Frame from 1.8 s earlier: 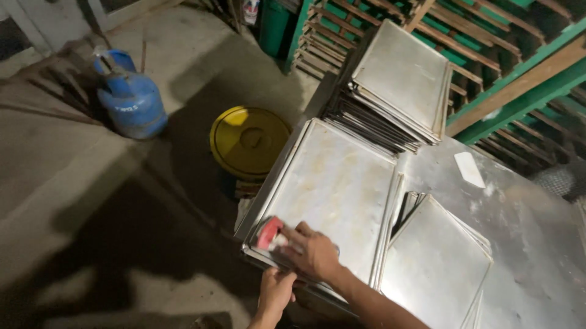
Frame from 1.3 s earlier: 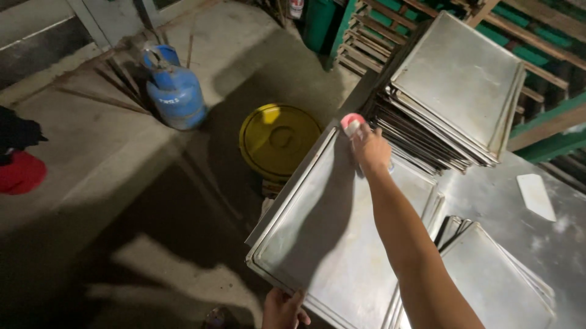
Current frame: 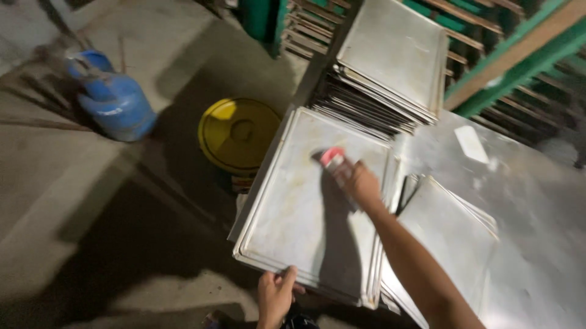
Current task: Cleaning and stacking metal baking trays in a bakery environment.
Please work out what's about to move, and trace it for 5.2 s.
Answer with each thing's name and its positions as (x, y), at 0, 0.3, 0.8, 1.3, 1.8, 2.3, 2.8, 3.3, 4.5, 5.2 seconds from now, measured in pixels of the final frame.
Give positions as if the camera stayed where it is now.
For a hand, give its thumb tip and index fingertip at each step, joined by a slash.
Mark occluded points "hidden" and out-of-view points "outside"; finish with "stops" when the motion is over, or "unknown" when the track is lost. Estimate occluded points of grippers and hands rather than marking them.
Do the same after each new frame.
folded printed flour sack: (341, 172) (357, 129) (320, 247) (404, 286) (403, 276) (358, 216) (326, 202) (346, 161) (281, 220) (412, 305)
metal baking tray: (313, 203) (320, 201) (329, 195) (330, 199) (350, 206) (348, 164) (313, 211) (310, 217) (299, 221) (412, 224)
left hand: (296, 268)/(299, 279) (293, 267)/(290, 276) (295, 273)/(291, 285) (257, 222)/(251, 214) (339, 286)/(333, 240) (319, 234)/(330, 245) (285, 261)/(294, 246) (295, 264)/(296, 256) (281, 263)/(282, 247) (437, 308)/(438, 275)
right hand: (337, 173)/(344, 159) (351, 133)/(360, 128) (316, 249)/(320, 228) (397, 281)/(397, 278) (394, 270)/(397, 267) (351, 240)/(358, 222) (330, 212)/(328, 181) (344, 170)/(352, 153) (286, 233)/(284, 201) (447, 283)/(432, 276)

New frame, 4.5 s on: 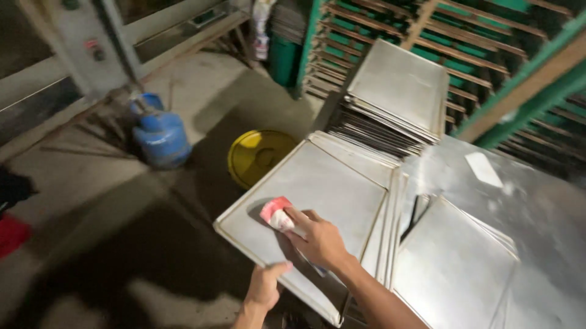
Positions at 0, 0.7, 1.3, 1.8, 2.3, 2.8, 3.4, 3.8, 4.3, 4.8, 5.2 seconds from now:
folded printed flour sack: (286, 222) (419, 322) outside outside outside (323, 271) (299, 254) (300, 256) (299, 256) (315, 228) (375, 195)
metal baking tray: (302, 224) (401, 224) (482, 291) (467, 287) (460, 283) (460, 283) (461, 279) (466, 275) (470, 277) (461, 254) (461, 254)
small stack of metal trays: (453, 265) (453, 265) (453, 265) (453, 265) (453, 265) (453, 265) (457, 281) (463, 278) (466, 280) (457, 256) (457, 256)
left hand: (287, 269)/(290, 256) (433, 309)/(436, 280) (255, 276)/(256, 278) (291, 301)/(292, 301) (289, 303)/(289, 306) (330, 266)/(333, 262) (304, 246)/(306, 242) (304, 246)/(305, 242) (305, 245)/(306, 239) (315, 223)/(323, 221) (295, 229)/(305, 231)
right hand: (290, 235)/(289, 205) (453, 297)/(439, 291) outside outside outside (366, 289)/(369, 259) (404, 260)/(420, 248) (400, 278)/(423, 260) (410, 280)/(430, 261) (337, 232)/(341, 213) (374, 209)/(382, 191)

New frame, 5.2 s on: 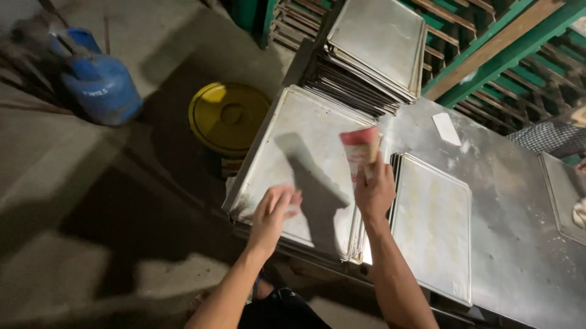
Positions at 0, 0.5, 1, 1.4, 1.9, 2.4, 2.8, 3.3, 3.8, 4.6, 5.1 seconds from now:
folded printed flour sack: (363, 160) (317, 187) (312, 191) (350, 108) (261, 206) (284, 91) (248, 178) (328, 240) (365, 119) (319, 96) (298, 200)
metal baking tray: (305, 169) (305, 165) (308, 170) (298, 183) (304, 168) (296, 186) (300, 171) (294, 167) (296, 174) (300, 181) (303, 172)
left hand: (286, 197)/(294, 198) (278, 227)/(282, 226) (275, 235)/(273, 228) (269, 238)/(260, 228) (270, 232)/(260, 219) (264, 235)/(257, 225) (272, 232)/(262, 226) (275, 236)/(271, 229) (277, 232)/(270, 227) (272, 233)/(261, 225) (270, 236)/(268, 228)
right hand: (361, 174)/(371, 156) (314, 203)/(321, 188) (313, 202)/(313, 182) (345, 118)/(350, 101) (273, 217)/(258, 194) (279, 95)/(284, 88) (245, 177)/(247, 175) (321, 244)/(327, 229) (357, 125)/(365, 121) (316, 104)/(318, 90) (298, 202)/(297, 186)

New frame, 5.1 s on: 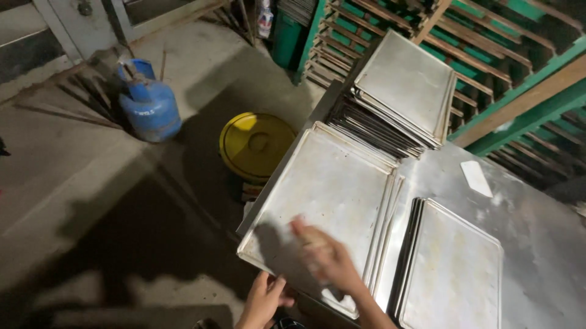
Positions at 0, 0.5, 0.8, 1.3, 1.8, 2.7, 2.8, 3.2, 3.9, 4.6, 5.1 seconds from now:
folded printed flour sack: (313, 245) (443, 305) outside (273, 255) (362, 172) (298, 178) (279, 208) (383, 290) outside outside outside
metal baking tray: (322, 212) (324, 212) (343, 153) (302, 203) (304, 221) (297, 235) (290, 226) (378, 189) (453, 295) (472, 295) (460, 257)
left hand: (281, 277)/(280, 268) (312, 277)/(328, 264) (294, 233)/(295, 238) (257, 245)/(279, 239) (249, 281)/(250, 275) (281, 287)/(282, 266) (277, 279)/(281, 261) (369, 270)/(384, 236) (303, 278)/(306, 269) (287, 304)/(286, 301) (292, 280)/(295, 290)
right hand: (313, 248)/(314, 229) (456, 296)/(461, 283) outside/(504, 319) (275, 279)/(277, 250) (361, 179)/(370, 181) (300, 190)/(303, 175) (287, 222)/(286, 198) (437, 269)/(417, 245) outside outside outside

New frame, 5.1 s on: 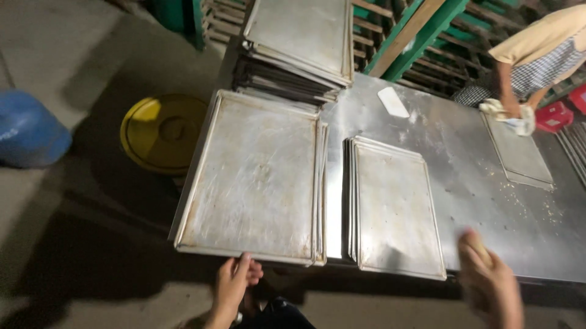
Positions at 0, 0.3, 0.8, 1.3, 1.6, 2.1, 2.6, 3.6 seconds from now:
folded printed flour sack: (476, 256) (277, 202) (240, 212) (293, 98) (272, 131) (220, 167) (230, 97) (291, 246)
metal baking tray: (255, 175) (248, 169) (256, 168) (259, 183) (251, 181) (258, 177) (254, 185) (236, 170)
left hand: (246, 256)/(253, 264) (246, 251)/(249, 248) (250, 249)/(247, 242) (249, 257)/(242, 252) (248, 256)/(234, 247) (249, 255)/(238, 244) (243, 252)/(239, 250) (246, 241)/(244, 246)
right hand: (464, 251)/(469, 251) (277, 217)/(279, 203) (246, 226)/(240, 203) (296, 109)/(292, 96) (284, 142)/(272, 122) (229, 175)/(222, 161) (227, 97)/(229, 86) (287, 255)/(293, 236)

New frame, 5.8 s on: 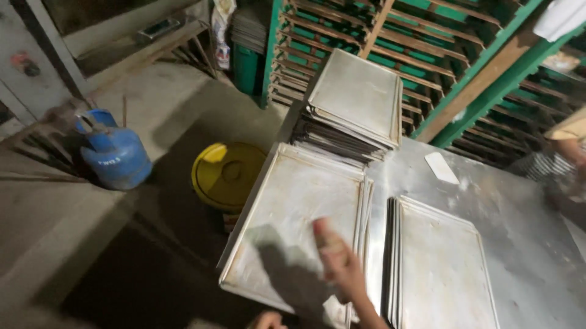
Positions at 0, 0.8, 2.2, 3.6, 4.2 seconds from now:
folded printed flour sack: (330, 251) (299, 267) (294, 168) outside outside
metal baking tray: (298, 228) (289, 219) (287, 262) (387, 285) (461, 306)
right hand: (324, 248)/(329, 239) (309, 284)/(305, 259) (287, 176)/(288, 164) outside outside

